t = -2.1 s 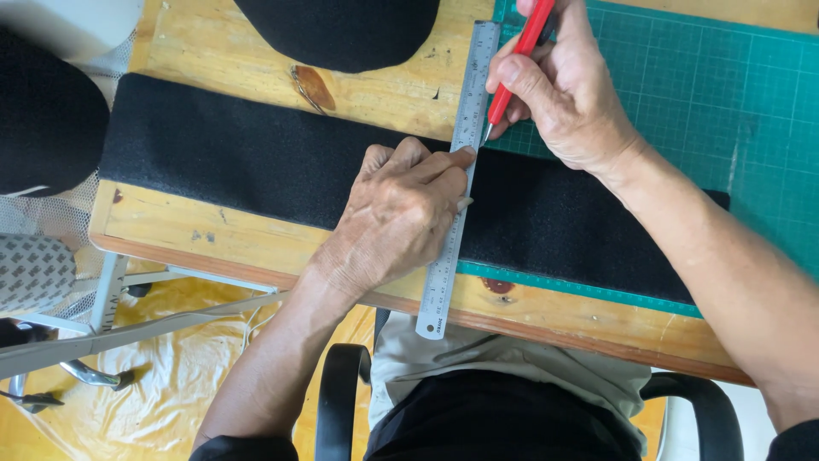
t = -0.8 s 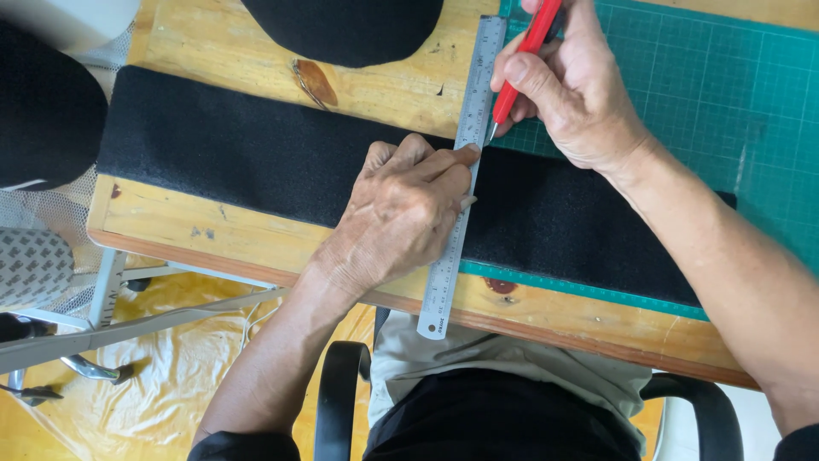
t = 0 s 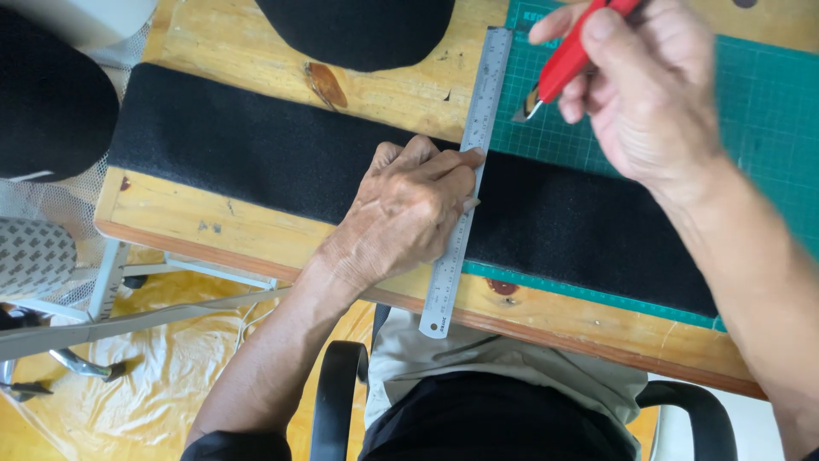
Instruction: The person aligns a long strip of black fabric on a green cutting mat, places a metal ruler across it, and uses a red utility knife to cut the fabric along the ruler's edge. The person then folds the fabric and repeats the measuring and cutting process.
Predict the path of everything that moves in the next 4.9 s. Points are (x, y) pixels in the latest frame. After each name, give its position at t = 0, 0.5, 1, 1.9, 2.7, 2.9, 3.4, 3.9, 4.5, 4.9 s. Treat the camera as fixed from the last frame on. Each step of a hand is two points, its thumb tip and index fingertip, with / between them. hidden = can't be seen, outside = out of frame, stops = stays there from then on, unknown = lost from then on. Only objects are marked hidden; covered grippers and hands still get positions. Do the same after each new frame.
red utility knife: (582, 45) (664, 256) (541, 353) (495, 357) (438, 369) (423, 370) (429, 366) (429, 372) (508, 373) (486, 372)
left hand: (459, 199)/(464, 190) (463, 215)/(461, 197) (467, 237)/(458, 197) stops
right hand: (589, 22)/(584, 24) (676, 285)/(670, 207) (505, 330)/(544, 317) (473, 321)/(494, 309) (421, 326)/(440, 300) (419, 318)/(433, 294) (436, 308)/(433, 296) (442, 318)/(430, 303) (491, 313)/(498, 297) (472, 317)/(480, 300)

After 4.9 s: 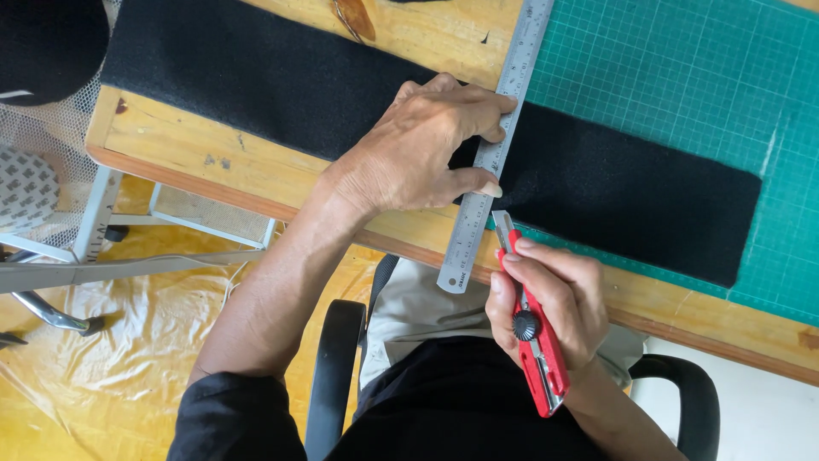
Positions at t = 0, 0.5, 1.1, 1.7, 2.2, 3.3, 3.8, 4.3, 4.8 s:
red utility knife: (531, 320) (502, 320) (473, 320) (690, 311) outside outside stops
metal ruler: (498, 133) (497, 134) (499, 134) (507, 133) (519, 130) (515, 134) (478, 102) (549, 73) (766, 139)
left hand: (491, 193)/(491, 146) (490, 193)/(494, 145) (490, 193)/(496, 144) (492, 192)/(495, 146) (493, 189)/(504, 145) (510, 121)/(502, 65) (445, 49)/(485, 25) outside/(491, 11) (501, 115)/(504, 62)
right hand: (502, 272)/(511, 255) (474, 272)/(487, 252) (485, 264)/(464, 253) (631, 257)/(690, 227) (804, 75)/outside (552, 76)/(539, 78) (530, 49)/(520, 50) (591, 60)/(612, 71) outside

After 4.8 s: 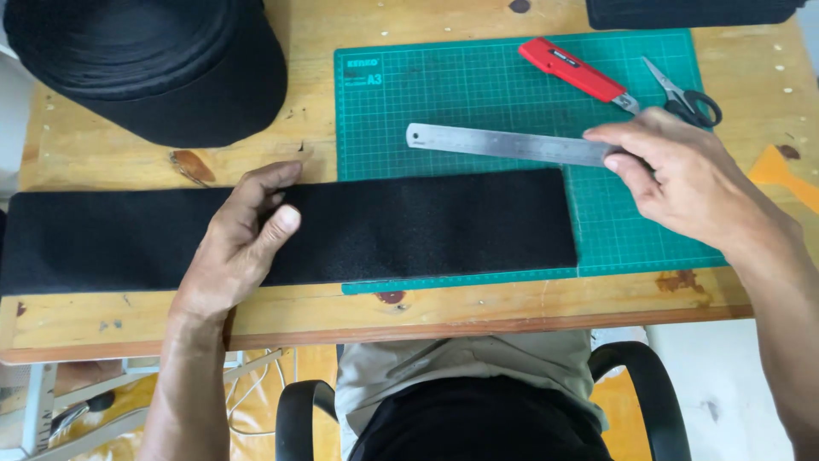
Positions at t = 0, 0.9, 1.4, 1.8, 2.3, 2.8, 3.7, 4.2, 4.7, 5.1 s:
metal ruler: (531, 147) (721, 200) (720, 187) stops
long black fabric strip: (307, 234) (307, 234) (317, 243) (313, 244) (314, 206) (342, 209) (372, 209) (403, 203) (426, 210) (440, 204)
left hand: (291, 217)/(298, 171) (353, 266)/(342, 202) (344, 298)/(342, 219) (323, 280)/(337, 225) (322, 254)/(328, 239) (381, 167)/(384, 181) (444, 143)/(443, 152) (470, 121)/(476, 130) (480, 134)/(487, 119) (481, 147)/(477, 139)
right hand: (615, 156)/(589, 133) (758, 246)/(778, 208) (555, 253)/(547, 234) (558, 235)/(542, 226) (543, 261)/(538, 234) (643, 146)/(617, 122) (473, 165)/(468, 150) (510, 131)/(500, 126) (518, 127)/(507, 126) (521, 126)/(508, 125)

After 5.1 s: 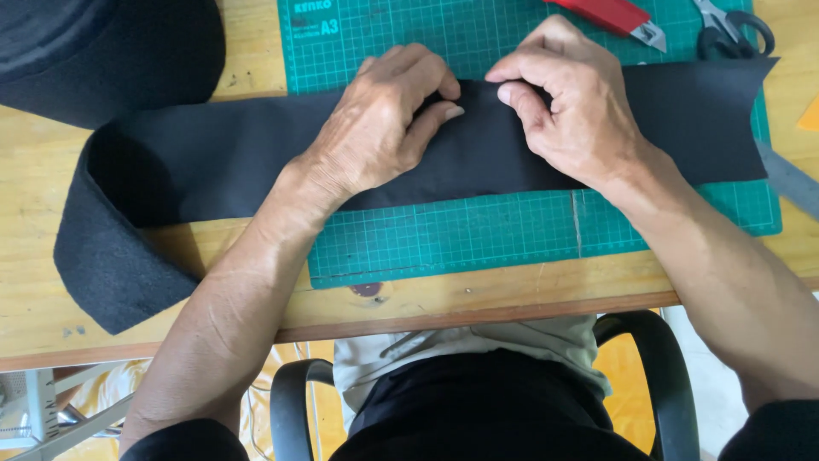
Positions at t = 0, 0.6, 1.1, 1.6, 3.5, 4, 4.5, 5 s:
metal ruler: (781, 174) (781, 174) (781, 174) (781, 174) (782, 199) (774, 187) (760, 168) (510, 183)
long black fabric strip: (422, 173) (432, 124) (424, 139) (424, 140) (430, 135) (435, 131) (431, 125) (433, 158)
left hand: (455, 110)/(449, 100) (467, 152)/(452, 100) (462, 197)/(454, 103) (460, 199)/(455, 99) (461, 195)/(466, 92) (470, 188)/(471, 86) (467, 169)/(465, 79) (448, 102)/(476, 83)
right hand: (507, 77)/(490, 77) (505, 88)/(493, 65) (520, 212)/(501, 132) (509, 176)/(517, 182) outside unknown

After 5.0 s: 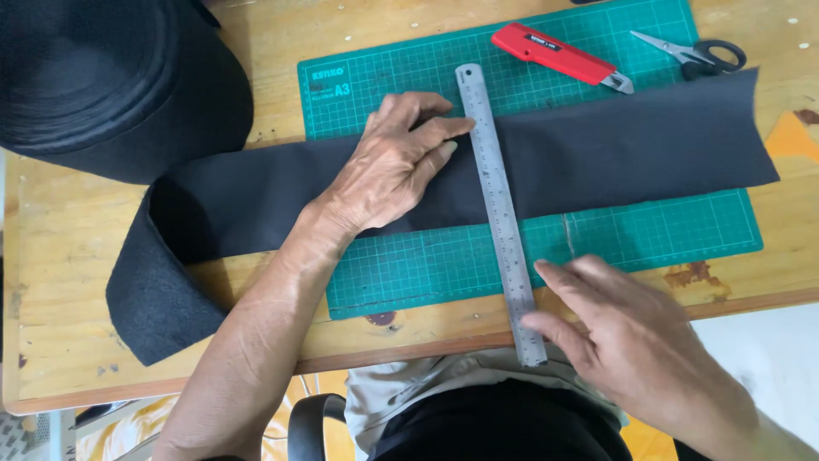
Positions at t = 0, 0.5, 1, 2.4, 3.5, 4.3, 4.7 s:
metal ruler: (500, 211) (503, 211) (472, 201) (473, 201) (504, 180) (494, 176) (500, 172)
long black fabric strip: (435, 195) (394, 186) (394, 186) (433, 182) (460, 174) stops
left hand: (446, 147)/(469, 130) (522, 213)/(501, 117) (487, 199)/(453, 114) (472, 211)/(466, 108) (496, 197)/(492, 97) stops
right hand: (535, 319)/(535, 262) (547, 208)/(539, 161) (554, 205)/(542, 158) (513, 153)/(493, 105) (536, 111)/(527, 112) (542, 218)/(526, 164) (534, 181)/(545, 194)

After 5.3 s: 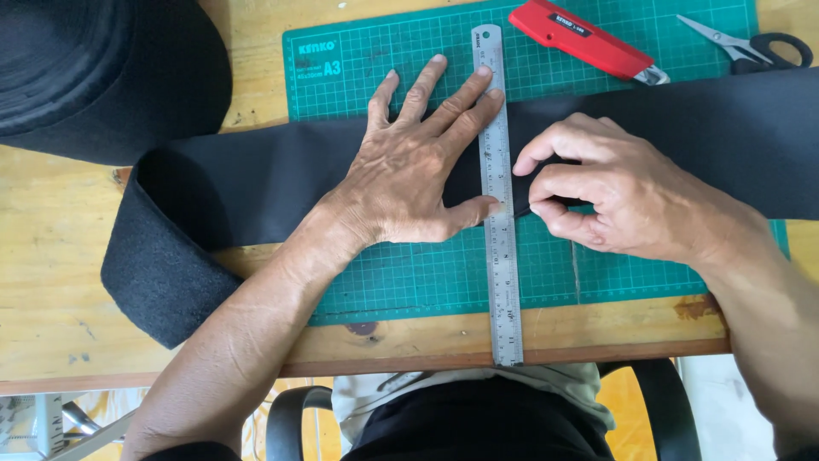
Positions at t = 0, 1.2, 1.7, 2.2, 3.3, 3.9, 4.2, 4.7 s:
right hand: (533, 194)/(546, 211) (542, 115)/(528, 95) (542, 109)/(532, 107) (528, 139)/(528, 123) (526, 194)/(532, 191) (543, 101)/(527, 98) (543, 99)/(527, 98) (580, 53)/outside

